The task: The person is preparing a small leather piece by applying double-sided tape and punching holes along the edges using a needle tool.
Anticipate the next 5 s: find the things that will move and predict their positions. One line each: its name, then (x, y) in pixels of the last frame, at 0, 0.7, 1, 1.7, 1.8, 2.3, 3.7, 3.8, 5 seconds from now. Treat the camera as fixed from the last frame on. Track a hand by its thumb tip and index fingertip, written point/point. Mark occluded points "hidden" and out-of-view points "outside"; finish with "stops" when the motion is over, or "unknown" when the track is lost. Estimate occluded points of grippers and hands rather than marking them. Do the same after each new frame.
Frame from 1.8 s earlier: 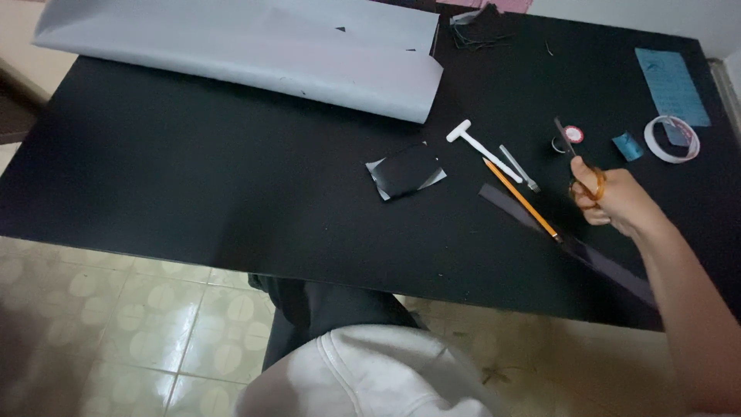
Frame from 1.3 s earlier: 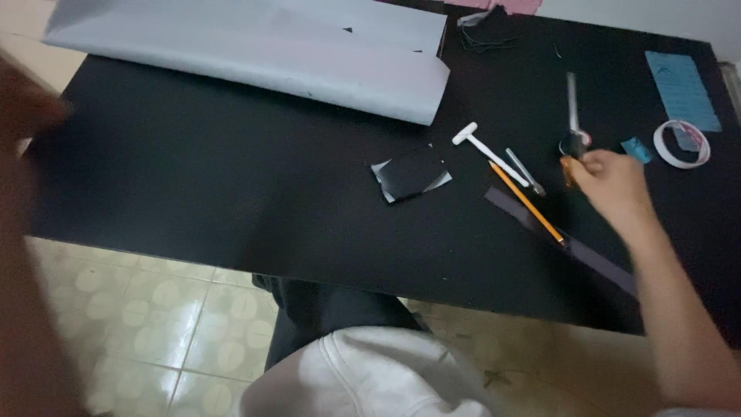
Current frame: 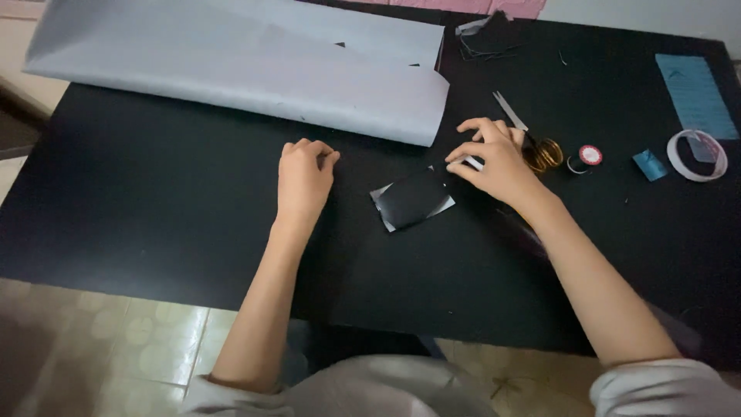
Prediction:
length of black thread: hidden hidden (433, 170) (437, 172) (437, 170) (438, 169) (448, 167) stops
left hand: (335, 158)/(333, 160) (436, 152)/(437, 159) (425, 168)/(428, 183) (429, 172)/(433, 174) (431, 171)/(436, 171) (435, 172)/(439, 165) (440, 170)/(443, 150) (441, 169)/(442, 148) (441, 167)/(443, 161)
right hand: (449, 164)/(452, 159) (443, 161)/(441, 161) (438, 172)/(442, 170) (443, 171)/(441, 168) (442, 171)/(440, 168) (444, 168)/(453, 163) (451, 167)/(443, 172) stops

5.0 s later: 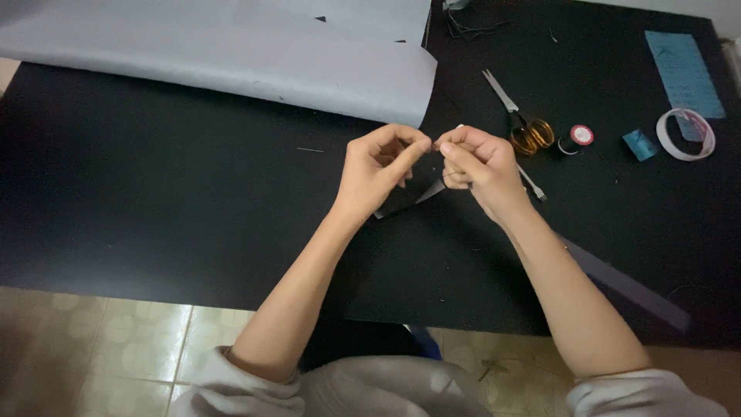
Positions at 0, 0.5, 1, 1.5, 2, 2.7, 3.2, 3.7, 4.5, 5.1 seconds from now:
orange-handled scissors: (518, 117) (518, 117) (518, 117) (518, 117) (518, 117) (520, 117) (516, 86) (434, 166) (437, 164) (451, 147)
length of black thread: (435, 146) (435, 143) (429, 142) (423, 121) (422, 142) (401, 115) (370, 102) (369, 103) (375, 110) (376, 122)
left hand: (428, 146)/(430, 140) (430, 148)/(432, 140) (414, 135)/(418, 139) (398, 119)/(403, 122) (425, 134)/(426, 136) (397, 126)/(406, 107) (370, 111)/(356, 83) (363, 114)/(351, 84) (371, 121)/(366, 89) (374, 118)/(373, 88)
right hand: (440, 148)/(435, 149) (443, 148)/(441, 145) (445, 145)/(441, 135) (458, 129)/(456, 123) (429, 152)/(425, 146) (519, 133)/(532, 123) (512, 111)/(521, 107) (425, 192)/(449, 197) (441, 190)/(453, 193) (450, 175)/(456, 180)

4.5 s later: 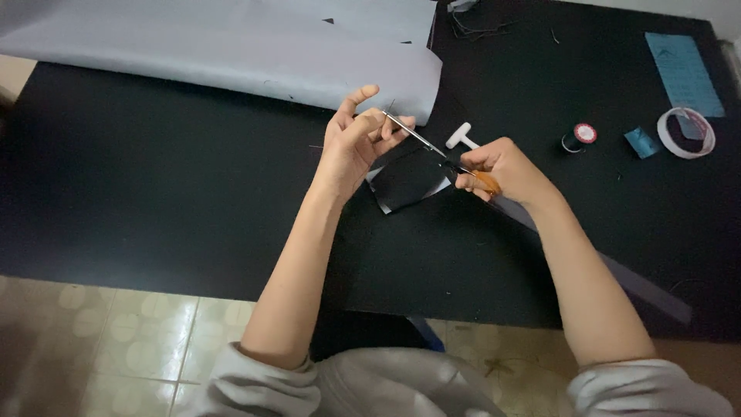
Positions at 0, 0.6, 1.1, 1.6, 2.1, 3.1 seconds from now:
orange-handled scissors: (445, 159) (459, 142) (512, 99) (507, 112) stops
sewing needle: (317, 146) (317, 146) (317, 146) (317, 146) (315, 145) (325, 86)
length of black thread: (384, 107) (386, 118) (391, 107) hidden hidden (315, 100)
left hand: (381, 117)/(376, 86) (384, 113)/(382, 85) (387, 108)/(394, 96) (245, 187)/(256, 187) (240, 210)/(247, 209) (185, 197)/(192, 175)
right hand: (448, 185)/(460, 188) (457, 170)/(463, 174) (505, 121)/(523, 121) (512, 112)/(522, 112) (326, 147)/(330, 145) (332, 81)/(329, 90)

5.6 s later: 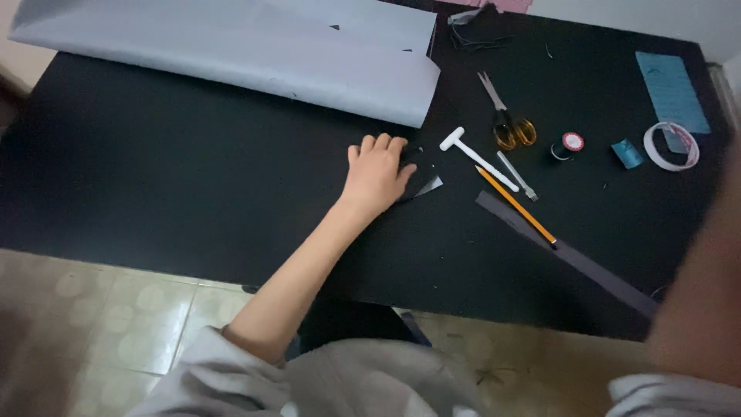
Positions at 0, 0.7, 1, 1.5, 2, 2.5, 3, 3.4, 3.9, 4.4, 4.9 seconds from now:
small black leather piece: (411, 173) (401, 156) (405, 174) (403, 183) (408, 188) (400, 177) (412, 189) (421, 194) (429, 199) (432, 198) (427, 175)
left hand: (409, 169)/(403, 147) (402, 142)/(393, 128) (416, 143)/(413, 137) (420, 151)/(415, 147) (423, 153)/(419, 154) (411, 139)/(410, 142) (416, 147)/(416, 149) (423, 161)/(424, 158) (424, 172)/(426, 170) (426, 173)/(429, 170) (415, 149)/(415, 147)
right hand: (702, 74)/(695, 65) (426, 154)/(425, 154) (420, 165)/(423, 166) (431, 157)/(427, 158) (426, 162)/(429, 160) (427, 164)/(424, 165) (431, 170)/(430, 173) (432, 171)/(431, 174) (431, 176)/(432, 177) (438, 172)/(440, 175) (471, 129)/(455, 136)

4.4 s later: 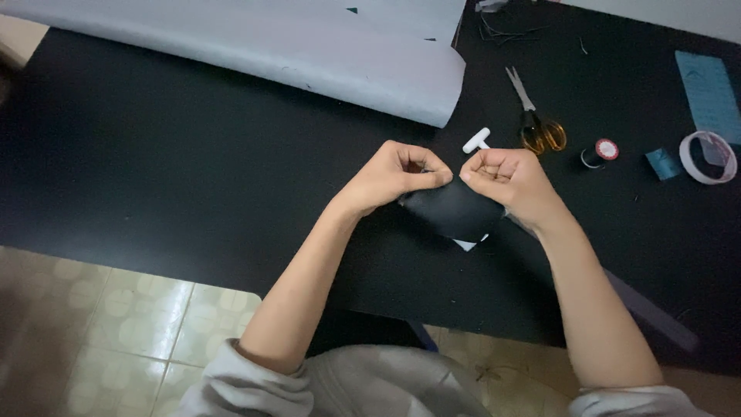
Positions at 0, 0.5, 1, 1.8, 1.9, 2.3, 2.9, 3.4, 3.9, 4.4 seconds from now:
small black leather piece: (454, 205) (450, 179) (451, 203) (451, 181) (451, 181) (450, 182) (450, 186) stops
left hand: (453, 181)/(455, 178) (441, 153)/(440, 150) (450, 179)/(451, 172) (443, 156)/(443, 147) (446, 158)/(445, 147) (447, 161)/(446, 148) (450, 163)/(449, 150) stops
right hand: (463, 178)/(464, 182) (505, 134)/(485, 141) (456, 175)/(454, 182) (507, 136)/(486, 137) (504, 141)/(491, 131) (482, 146)/(482, 153) (479, 145)/(482, 154) (477, 144)/(480, 155) (473, 153)/(476, 158) (471, 161)/(471, 162)

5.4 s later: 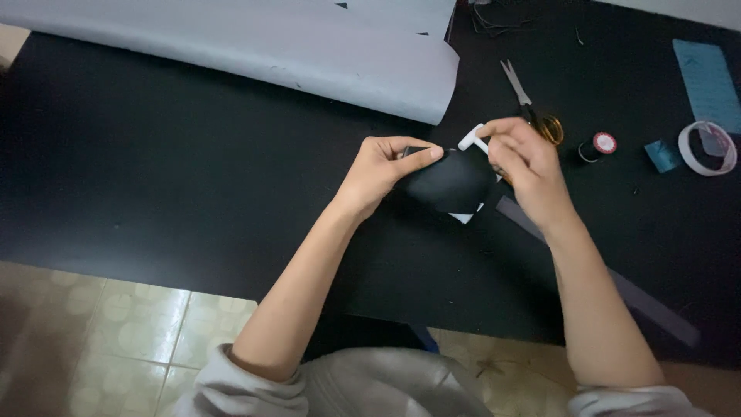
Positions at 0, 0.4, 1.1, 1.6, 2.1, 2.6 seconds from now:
small black leather piece: (449, 183) (451, 186) (448, 190) (436, 190) (448, 189) (448, 186)
left hand: (442, 155)/(443, 146) (455, 166)/(455, 149) (454, 168)/(453, 154) (441, 152)/(440, 151) (450, 158)/(451, 151) (448, 159)/(451, 158)
right hand: (491, 144)/(480, 136) (454, 167)/(455, 158) (464, 166)/(454, 160) (465, 168)/(446, 167) (460, 163)/(458, 167) (461, 173)/(461, 167)

